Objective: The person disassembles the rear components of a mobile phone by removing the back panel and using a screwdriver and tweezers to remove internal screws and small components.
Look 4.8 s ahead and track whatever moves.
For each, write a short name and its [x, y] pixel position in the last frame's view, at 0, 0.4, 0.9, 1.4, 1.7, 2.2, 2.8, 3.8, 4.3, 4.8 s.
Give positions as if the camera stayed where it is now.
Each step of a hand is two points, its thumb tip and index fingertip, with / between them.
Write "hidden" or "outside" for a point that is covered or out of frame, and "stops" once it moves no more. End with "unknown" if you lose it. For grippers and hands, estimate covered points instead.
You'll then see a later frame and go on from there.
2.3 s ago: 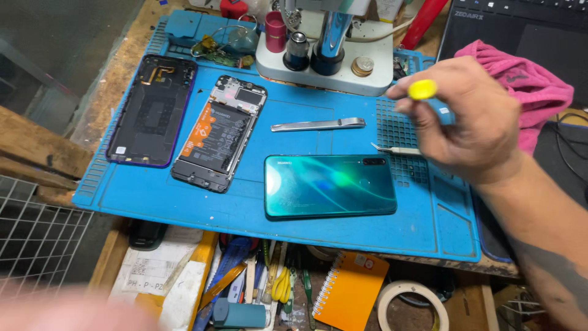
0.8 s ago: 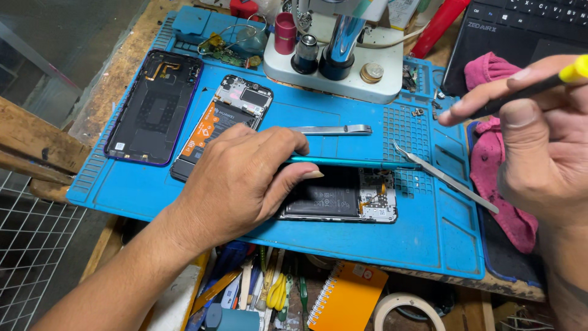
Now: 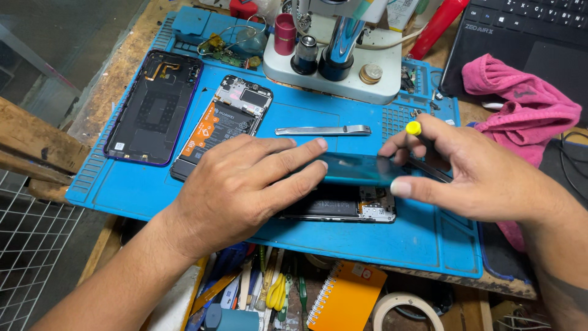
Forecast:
teal phone back cover: [338, 171] [339, 178] [314, 184] [288, 188] stops
black screwdriver with yellow cap: [413, 140] [429, 132] [449, 115] [417, 129] [401, 138] [399, 143] [391, 146] [397, 141] stops
left hand: [298, 186]/[319, 166] [313, 229]/[305, 177] [299, 227]/[282, 169] [279, 228]/[264, 176] [274, 232]/[269, 166] [273, 232]/[268, 165] [318, 150]/[309, 130] [352, 163]/[365, 155] [360, 165]/[366, 152] [362, 171]/[366, 162]
right hand: [400, 192]/[389, 154] [397, 220]/[419, 155] [426, 148]/[430, 130] [411, 138]/[439, 94] [395, 150]/[414, 103] [387, 156]/[405, 115] [399, 143]/[405, 108] [401, 146]/[411, 103] [400, 151]/[413, 107] [400, 154]/[415, 103]

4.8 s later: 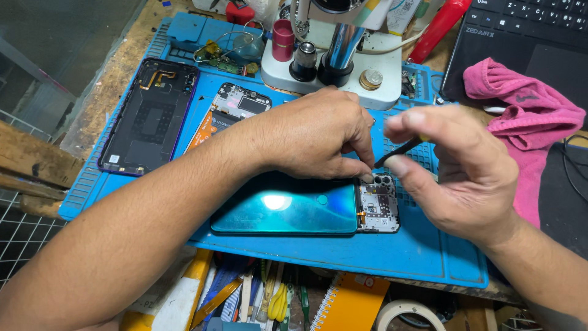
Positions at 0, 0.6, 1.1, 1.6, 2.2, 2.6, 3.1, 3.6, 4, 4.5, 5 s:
black screwdriver with yellow cap: [401, 150] [404, 151] [403, 144] [422, 136] [422, 149] [414, 151] [410, 156] [404, 150] [413, 143] [413, 143] [421, 141]
left hand: [363, 180]/[366, 171] [367, 184]/[370, 172] [368, 178]/[367, 169] [364, 177]/[363, 165] [365, 146]/[372, 138] [366, 151]/[370, 143] [371, 159]/[374, 149] [371, 165]/[375, 156] [379, 174]/[383, 164] stops
right hand: [401, 164]/[416, 114] [402, 160]/[418, 110] [399, 157]/[417, 103] [419, 146]/[453, 88] [424, 140]/[440, 105] [413, 147]/[428, 111] [402, 161]/[420, 131] [407, 160]/[411, 121] [420, 139]/[428, 102] [421, 144]/[430, 100] [424, 147]/[437, 101]

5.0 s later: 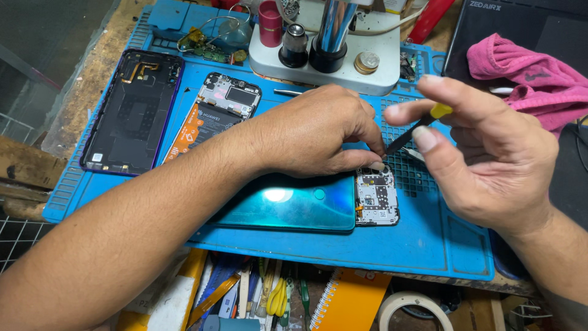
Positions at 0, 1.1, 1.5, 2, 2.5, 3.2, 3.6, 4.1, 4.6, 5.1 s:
black screwdriver with yellow cap: [412, 133] [408, 135] [407, 141] [407, 139] [413, 141] [418, 138] [412, 140] [448, 116] [435, 132] [399, 162]
left hand: [373, 169]/[376, 159] [377, 170]/[376, 157] [377, 172]/[374, 159] [375, 175]/[376, 162] [376, 176]/[375, 164] [360, 168]/[366, 161] [356, 165]/[366, 159] [364, 142]/[359, 134] [350, 128]/[361, 121] [341, 137]/[345, 128]
right hand: [415, 139]/[426, 90] [408, 146]/[419, 94] [405, 151]/[416, 99] [407, 153]/[414, 103] [411, 152]/[418, 105] [420, 144]/[433, 93] [413, 144]/[424, 94] [449, 116]/[491, 57] [437, 127]/[465, 79] [403, 163]/[415, 120]

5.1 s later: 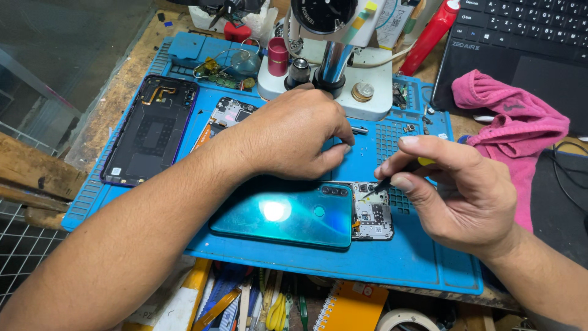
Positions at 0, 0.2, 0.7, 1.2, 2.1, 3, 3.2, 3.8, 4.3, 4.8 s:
black screwdriver with yellow cap: [397, 177] [396, 172] [391, 187] [386, 190] [384, 191] [387, 182] [387, 182] [385, 192] [383, 187] [404, 175]
left hand: [343, 154]/[346, 145] [344, 155]/[348, 146] [342, 153]/[348, 144] [343, 157]/[351, 148] [354, 212]/[361, 194] [360, 214]/[364, 203] [361, 216]/[367, 206] [357, 219]/[360, 200] [358, 217]/[358, 198] [354, 213]/[353, 201]
right hand: [400, 179]/[410, 139] [397, 173]/[411, 134] [394, 189]/[403, 153] [385, 194]/[396, 159] [388, 199]/[391, 164] [394, 197]/[398, 154] [395, 194]/[398, 151] [387, 200]/[391, 163] [388, 199]/[394, 157] [410, 183]/[432, 136]

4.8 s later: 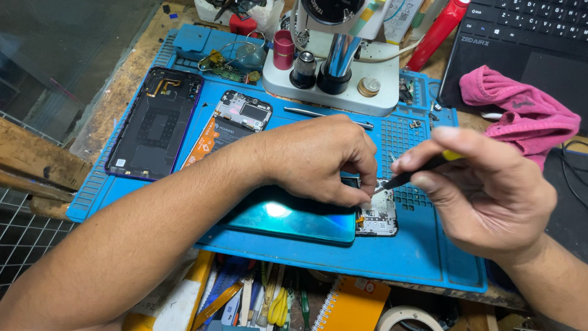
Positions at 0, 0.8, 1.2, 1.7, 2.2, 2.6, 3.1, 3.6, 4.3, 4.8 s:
black screwdriver with yellow cap: [415, 171] [386, 219] [458, 157] [434, 167] [428, 165] [426, 167] [424, 163] [427, 160] [431, 165] [435, 162]
left hand: [362, 209]/[362, 197] [365, 163]/[349, 151] [349, 153]/[353, 145] [359, 150]/[372, 144] [362, 151]/[370, 138] [360, 149]/[368, 136] [359, 150]/[368, 139] [370, 172]/[376, 162] [400, 192]/[403, 181] [400, 193]/[403, 185]
right hand: [421, 179]/[446, 131] [394, 225]/[400, 193] [460, 159]/[491, 114] [439, 161]/[452, 127] [432, 160]/[443, 131] [441, 172]/[435, 143] [434, 164]/[432, 131] [438, 165]/[430, 124] [433, 175]/[434, 138] [444, 173]/[442, 134]

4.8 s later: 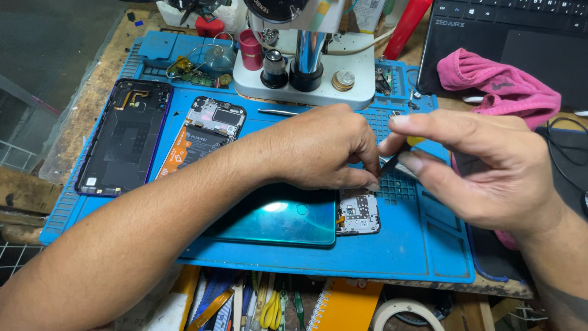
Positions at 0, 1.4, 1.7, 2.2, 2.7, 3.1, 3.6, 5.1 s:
black screwdriver with yellow cap: [396, 159] [389, 174] [389, 175] [386, 174] [390, 172] [397, 167] [416, 147] [381, 200]
left hand: [370, 191]/[373, 183] [330, 151]/[339, 147] [336, 158]/[346, 151] [358, 198]/[370, 188] [366, 206]/[372, 195] [365, 202]/[368, 193] [358, 194]/[359, 186] [333, 156]/[333, 148]
right hand: [407, 169]/[398, 131] [404, 168]/[399, 137] [392, 181]/[391, 151] [405, 175]/[392, 147] [397, 180]/[389, 147] [408, 178]/[394, 140] [422, 157]/[426, 99] [400, 210]/[375, 181]

